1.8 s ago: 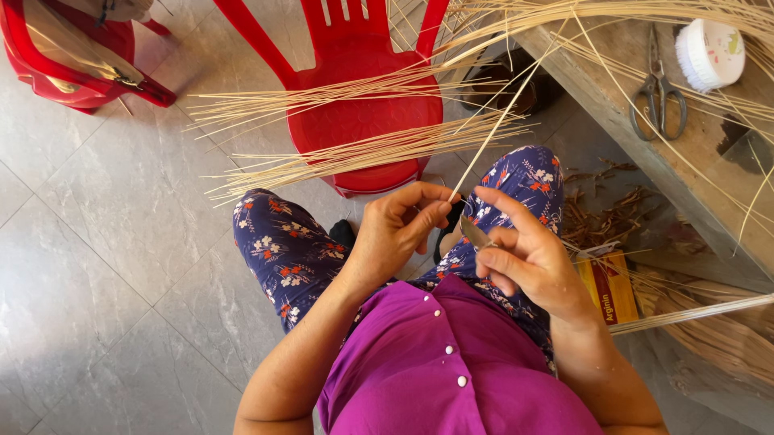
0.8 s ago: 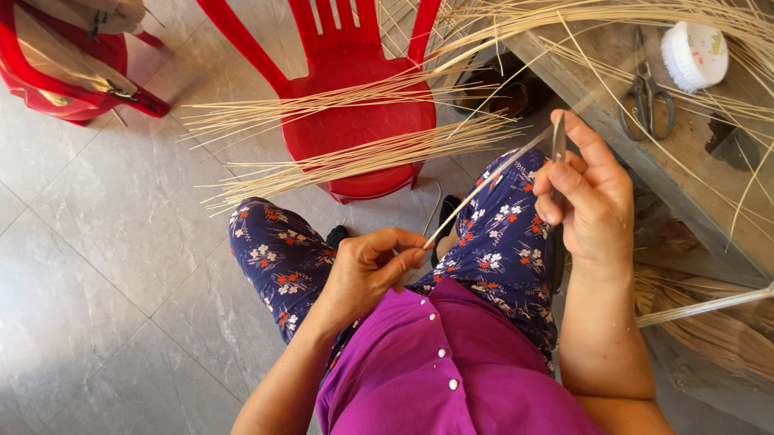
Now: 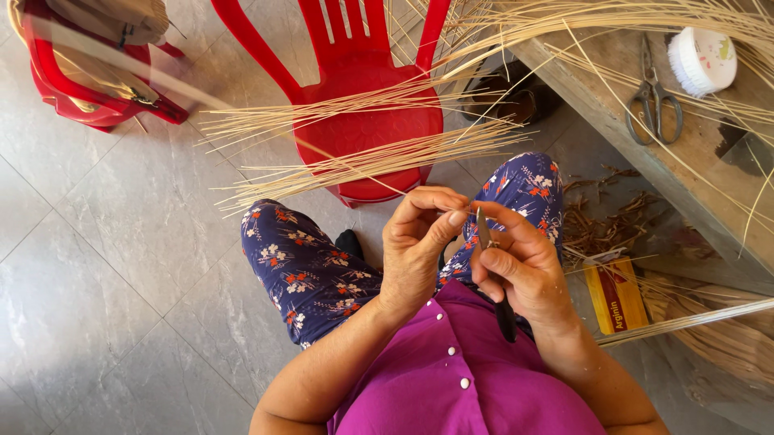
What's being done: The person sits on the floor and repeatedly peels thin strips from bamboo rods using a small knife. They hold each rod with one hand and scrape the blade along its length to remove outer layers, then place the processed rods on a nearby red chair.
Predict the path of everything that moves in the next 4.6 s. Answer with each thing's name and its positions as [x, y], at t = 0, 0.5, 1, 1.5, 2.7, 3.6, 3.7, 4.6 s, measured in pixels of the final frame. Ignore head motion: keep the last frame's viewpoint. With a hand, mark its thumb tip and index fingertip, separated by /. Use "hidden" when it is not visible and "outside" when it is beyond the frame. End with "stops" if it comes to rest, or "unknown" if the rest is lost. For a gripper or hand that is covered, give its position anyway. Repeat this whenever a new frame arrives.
small black-handled knife: [491, 266] [516, 246] [487, 241] [521, 230] [503, 241] [602, 222] [602, 216] [548, 220]
thin bamboo rod: [260, 121] [431, 202] [394, 247] [388, 255] [390, 256] [433, 201] [427, 171] hidden
left hand: [457, 217]/[454, 207] [421, 223]/[421, 196] [443, 236]/[449, 222] [439, 243]/[444, 234] [441, 241]/[444, 232] [370, 223]/[368, 217] [333, 203]/[335, 195] [334, 101]/[333, 95]
right hand: [489, 253]/[477, 207] [512, 234]/[495, 195] [474, 241]/[463, 210] [518, 208]/[506, 192] [494, 225]/[481, 205] [615, 182]/[613, 161] [617, 177]/[614, 156] [554, 183]/[538, 166]

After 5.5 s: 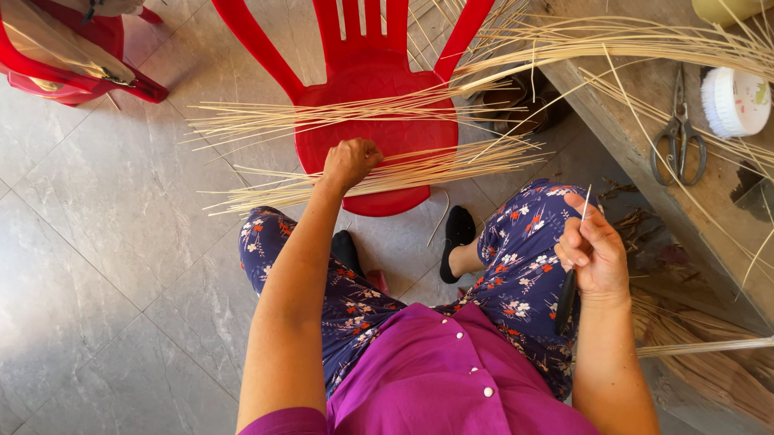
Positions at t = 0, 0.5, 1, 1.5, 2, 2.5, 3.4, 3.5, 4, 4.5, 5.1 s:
small black-handled knife: [576, 256] [577, 256] [576, 264] [575, 268] [615, 289] [539, 322] [552, 313] [550, 309] [564, 308] [556, 316] [592, 338]
thin bamboo rod: hidden [385, 145] [375, 129] [391, 121] [479, 175] [599, 228] [590, 248] [591, 244] [578, 245] [584, 249] [585, 243]
left hand: [380, 155]/[376, 153] [374, 145]/[376, 142] [375, 133]/[385, 125] [378, 118]/[389, 107] [432, 212]/[437, 197] [472, 295]/[473, 282] [473, 308]/[479, 294] [474, 309]/[480, 295] [473, 308]/[479, 297] [472, 313]/[480, 302] [471, 311]/[475, 302]
right hand: [591, 219]/[571, 198] [592, 222]/[572, 197] [593, 226]/[573, 201] [593, 231]/[578, 218] [621, 247]/[615, 223] [528, 308]/[517, 262] [540, 306]/[559, 251] [536, 302]/[556, 252] [557, 290]/[570, 256] [543, 310]/[565, 261] [581, 326]/[618, 274]

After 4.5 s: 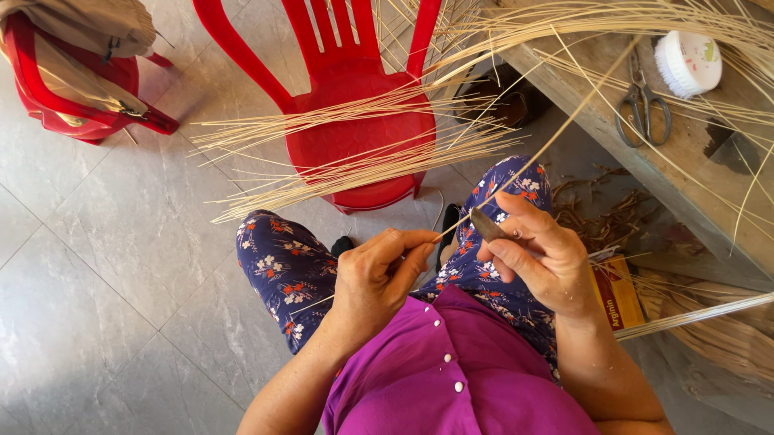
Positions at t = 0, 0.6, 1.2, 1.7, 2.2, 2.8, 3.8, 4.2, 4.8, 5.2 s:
small black-handled knife: [505, 248] [534, 258] [553, 230] [514, 238] [560, 222] [661, 195] [475, 257] [526, 230] [484, 246] [503, 235]
thin bamboo rod: [514, 178] [516, 173] [523, 188] [519, 180] [532, 187] [519, 209] [514, 185] [507, 189] [505, 183] [502, 181]
left hand: [427, 247]/[433, 237] [426, 247]/[430, 240] [428, 253]/[437, 248] [427, 256]/[432, 247] [403, 267]/[408, 259] [383, 272]/[390, 262] [414, 249]/[419, 241] [407, 253]/[411, 245] [408, 249]/[412, 242] [414, 246]/[417, 240]
right hand: [497, 247]/[504, 194] [526, 253]/[545, 195] [552, 209]/[572, 167] [504, 232]/[499, 197] [556, 200]/[547, 165] [686, 155]/[688, 135] [466, 250]/[450, 222] [522, 203]/[509, 177] [476, 237]/[464, 205] [494, 213]/[480, 191]

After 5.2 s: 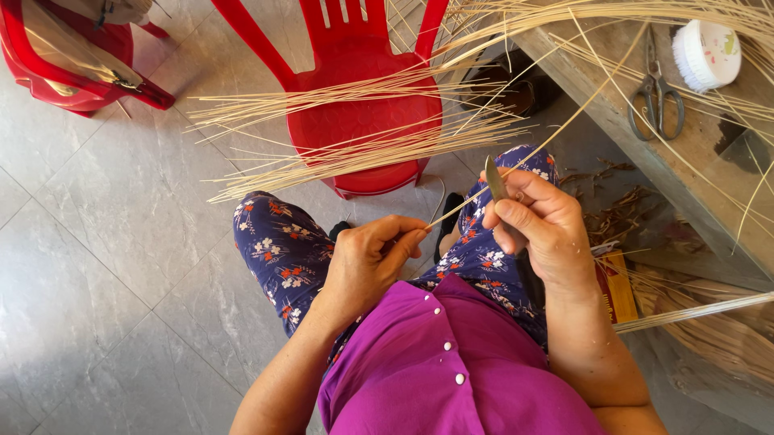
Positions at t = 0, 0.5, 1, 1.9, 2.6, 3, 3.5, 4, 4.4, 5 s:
small black-handled knife: [512, 225] [503, 229] [514, 229] [490, 243] [484, 258] [491, 260] [581, 258] [514, 243] [574, 230] [513, 239]
thin bamboo rod: [514, 169] [519, 171] [509, 150] [547, 115] [491, 105] [507, 108] [496, 93] [581, 113] [615, 150] [588, 116]
left hand: [420, 233]/[423, 227] [409, 233]/[412, 225] [415, 232]/[420, 229] [433, 227]/[439, 218] [432, 207]/[447, 204] [443, 189]/[455, 194] [450, 191]/[457, 185] [458, 208]/[458, 207] [394, 224]/[395, 224] [446, 233]/[451, 221]
right hand: [504, 202]/[490, 178] [496, 212]/[486, 178] [509, 203]/[500, 162] [486, 225]/[472, 187] [481, 248]/[459, 216] [485, 252]/[462, 222] [589, 244]/[563, 206] [510, 225]/[489, 191] [590, 206]/[570, 159] [506, 219]/[489, 185]

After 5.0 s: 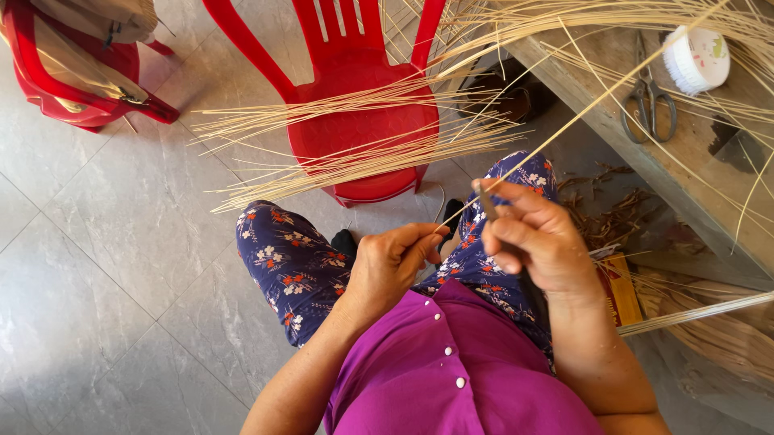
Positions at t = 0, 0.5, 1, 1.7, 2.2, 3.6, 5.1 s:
small black-handled knife: [505, 242] [504, 226] [458, 260] [455, 258] [507, 221] [505, 223] [561, 221]
thin bamboo rod: [574, 120] [546, 124] [532, 111] [526, 125] [552, 134] [590, 133] [324, 110]
left hand: [440, 237]/[445, 225] [426, 248]/[432, 238] [425, 250]/[437, 249] [417, 253]/[426, 253] [396, 261]/[408, 264] [385, 253]/[399, 239] [317, 109]/[321, 108]
right hand: [498, 222]/[480, 189] [493, 209]/[476, 186] [450, 253]/[429, 231] [444, 252]/[425, 228] [502, 196]/[487, 174] [496, 200]/[480, 181] [566, 180]/[558, 169]

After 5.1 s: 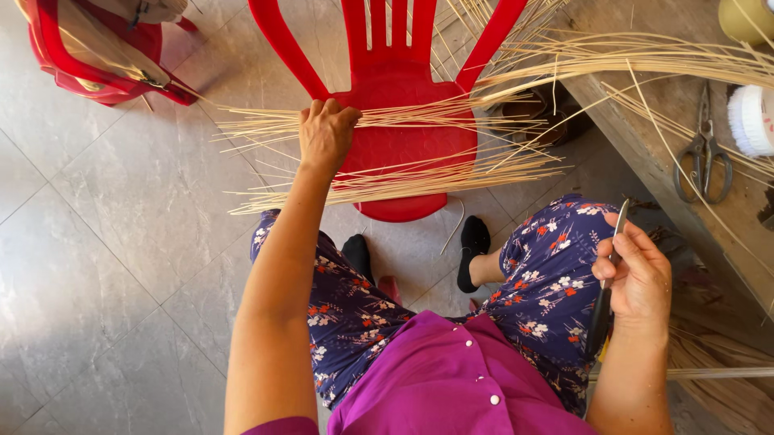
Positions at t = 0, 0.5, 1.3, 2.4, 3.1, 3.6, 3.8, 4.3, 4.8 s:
small black-handled knife: [608, 275] [610, 271] [611, 273] [608, 281] [627, 300] [623, 289] [608, 307] [519, 327] [494, 309]
thin bamboo rod: hidden hidden [400, 156] [397, 158] [432, 197] [503, 254] [523, 263] [547, 256] [523, 228]
left hand: [353, 117]/[358, 116] [357, 122]/[360, 110] [387, 156]/[386, 154] [386, 159]/[390, 156] [410, 213]/[409, 204] [444, 301]/[454, 289] [474, 307]/[476, 288] [495, 299]/[488, 304] [464, 289]/[464, 287]
right hand: [620, 234]/[611, 219] [621, 232]/[612, 217] [623, 233]/[614, 217] [624, 238]/[615, 225] [656, 258]/[646, 244] [658, 251]/[635, 266] [622, 266]/[604, 273] [526, 287]/[511, 289] [485, 309]/[472, 297]

